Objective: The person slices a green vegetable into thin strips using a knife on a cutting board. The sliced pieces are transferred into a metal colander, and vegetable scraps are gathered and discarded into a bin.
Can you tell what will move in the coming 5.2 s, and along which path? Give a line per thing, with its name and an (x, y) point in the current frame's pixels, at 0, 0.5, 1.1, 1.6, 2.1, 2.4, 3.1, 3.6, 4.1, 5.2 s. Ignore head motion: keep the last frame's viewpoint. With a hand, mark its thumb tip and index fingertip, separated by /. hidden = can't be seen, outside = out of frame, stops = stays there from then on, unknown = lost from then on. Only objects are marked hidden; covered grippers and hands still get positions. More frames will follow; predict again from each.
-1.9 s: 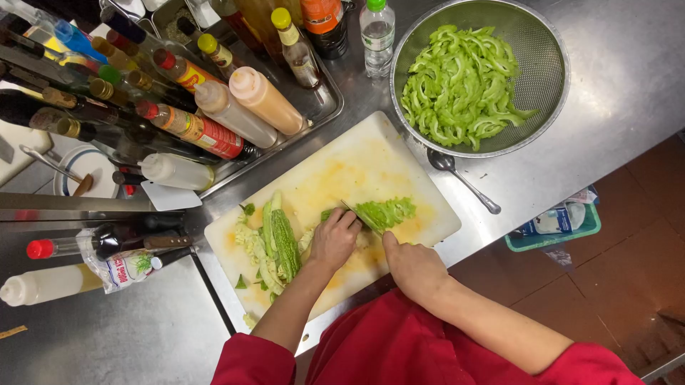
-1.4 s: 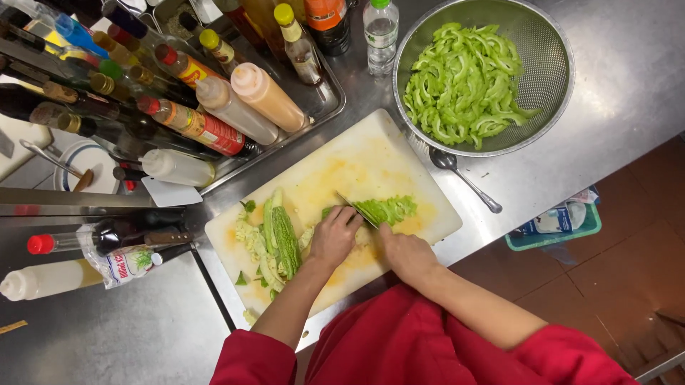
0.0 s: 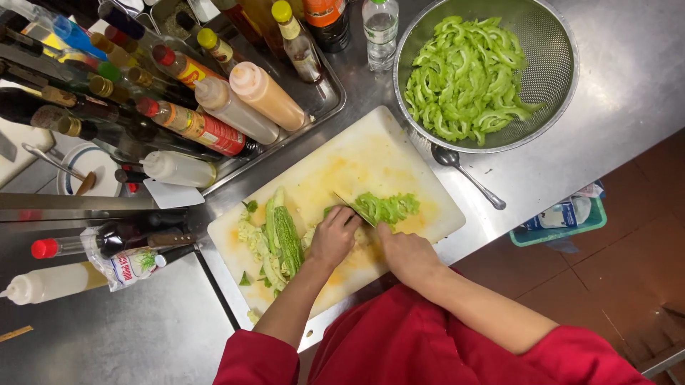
cleaver knife with dark handle: (359, 212) (350, 206) (348, 205) (360, 219) (351, 211) (357, 215) (351, 214) (343, 207) (340, 206) (348, 215)
short piece of bitter melon: (334, 213) (333, 213) (349, 213) hidden hidden hidden hidden hidden hidden (352, 220)
right hand: (394, 249)/(390, 246) (381, 240)/(379, 237) (382, 241)/(377, 235) (396, 260)/(389, 252) (385, 248)/(381, 243) (389, 256)/(385, 250) (385, 254)/(380, 248) (374, 244)/(370, 237) (371, 243)/(367, 236) (386, 249)/(379, 241)

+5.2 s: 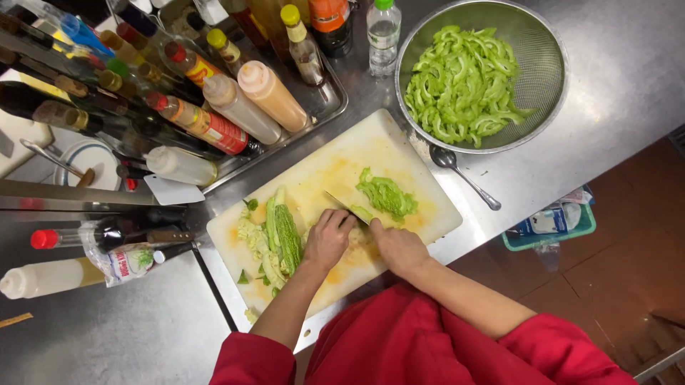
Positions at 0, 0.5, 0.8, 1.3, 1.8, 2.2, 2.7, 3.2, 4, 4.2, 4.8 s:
right hand: (387, 245)/(380, 237) (390, 254)/(383, 248) (385, 243)/(378, 238) (386, 251)/(380, 245) (374, 240)/(369, 235) (375, 240)/(370, 236) (373, 240)/(367, 236) (382, 257)/(377, 250) (376, 246)/(371, 240) (381, 259)/(375, 251) (370, 247)/(366, 240)

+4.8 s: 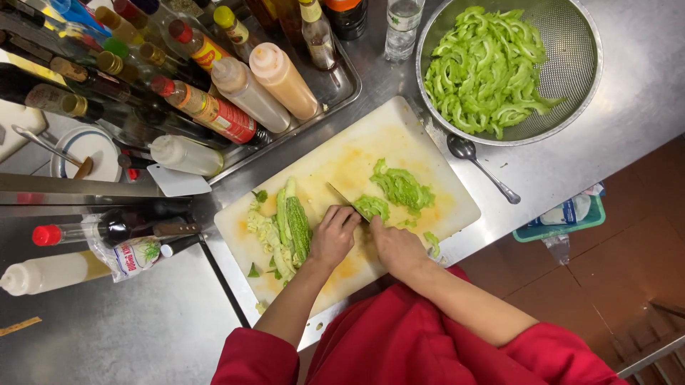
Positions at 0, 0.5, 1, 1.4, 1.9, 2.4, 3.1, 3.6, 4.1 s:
cleaver knife with dark handle: (352, 204) (358, 214) (350, 208) (348, 208) (345, 207) (355, 219) (346, 215) (339, 209) (342, 216)
right hand: (386, 243)/(382, 235) (392, 256)/(388, 248) (381, 244)/(378, 239) (379, 243)/(377, 239) (378, 242)/(375, 237) (391, 263)/(387, 255) (383, 252)/(379, 247) (375, 242)/(371, 238) (381, 252)/(376, 249)

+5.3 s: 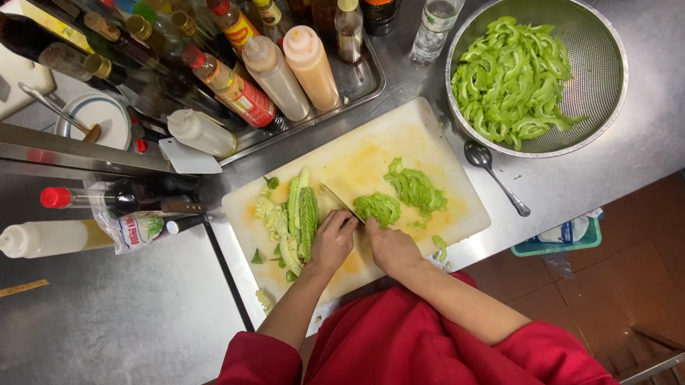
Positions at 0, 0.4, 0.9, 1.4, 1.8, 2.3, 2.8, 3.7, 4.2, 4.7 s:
cleaver knife with dark handle: (348, 206) (378, 196) (401, 227) (484, 256) (485, 227) (496, 215) (458, 256) (428, 194) (414, 186) (618, 114)
pile of thin bitter melon slices: (402, 196) (402, 196) (402, 196) (402, 196) (402, 196) (402, 196) (402, 196) (416, 190) (406, 183) (572, 83)
left hand: (350, 221)/(354, 223) (330, 206)/(326, 198) (428, 274)/(422, 228) (379, 228)/(359, 204) (453, 269)/(460, 245) (372, 220)/(348, 204) (341, 235)/(338, 228) (439, 197)/(405, 166) (433, 184)/(407, 159) (585, 72)/(561, 33)
right hand: (378, 242)/(375, 239) (404, 235)/(406, 230) (429, 259)/(442, 239) (507, 280)/(509, 292) (502, 254)/(500, 267) (508, 238)/(508, 253) (488, 269)/(503, 264) (441, 217)/(448, 223) (428, 220)/(433, 226) (604, 154)/(601, 152)

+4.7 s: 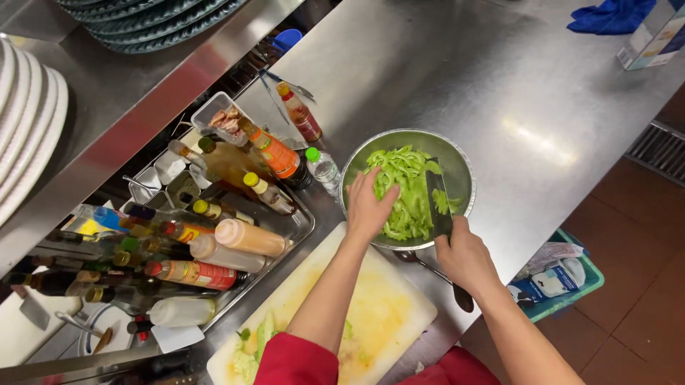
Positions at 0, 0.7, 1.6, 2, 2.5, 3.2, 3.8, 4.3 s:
cleaver knife with dark handle: (440, 205) (451, 236) (338, 317) (371, 309) (366, 325) (388, 306) (421, 297) (383, 295)
long ridged bitter melon half: hidden hidden (270, 365) (281, 346) (297, 320) (296, 331) (303, 314) (340, 311)
single thin bitter melon slice: hidden hidden (340, 323) (340, 323) (340, 323) (353, 266) hidden hidden
left hand: (401, 188)/(380, 167) (388, 227)/(423, 178) (289, 374)/(268, 370) (301, 355)/(277, 336) (309, 325)/(292, 315) (361, 277)/(350, 264) (317, 313)/(295, 305) (349, 326)/(358, 317)
right hand: (443, 237)/(450, 233) (465, 278)/(460, 266) (358, 346)/(366, 341) (388, 340)/(396, 333) (383, 341)/(394, 348) (403, 324)/(418, 338) (432, 322)/(440, 338) (397, 326)/(404, 316)

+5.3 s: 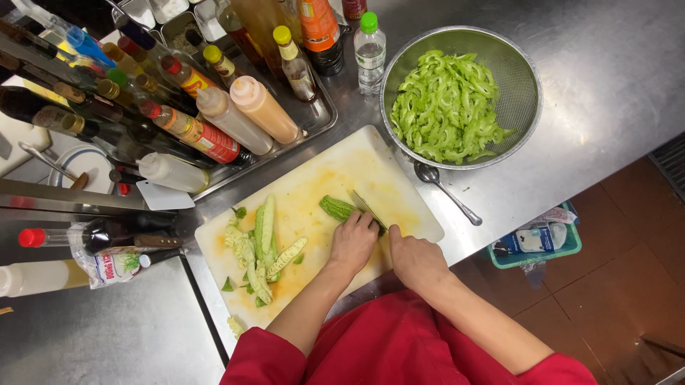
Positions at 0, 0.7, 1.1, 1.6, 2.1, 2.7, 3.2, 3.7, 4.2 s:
right hand: (403, 253)/(400, 243) (397, 252)/(394, 240) (393, 247)/(390, 234) (393, 250)/(389, 239) (393, 259)/(393, 246) (388, 255)/(389, 242) (390, 252)/(387, 242) (384, 248)/(383, 240) (383, 254)/(383, 241)

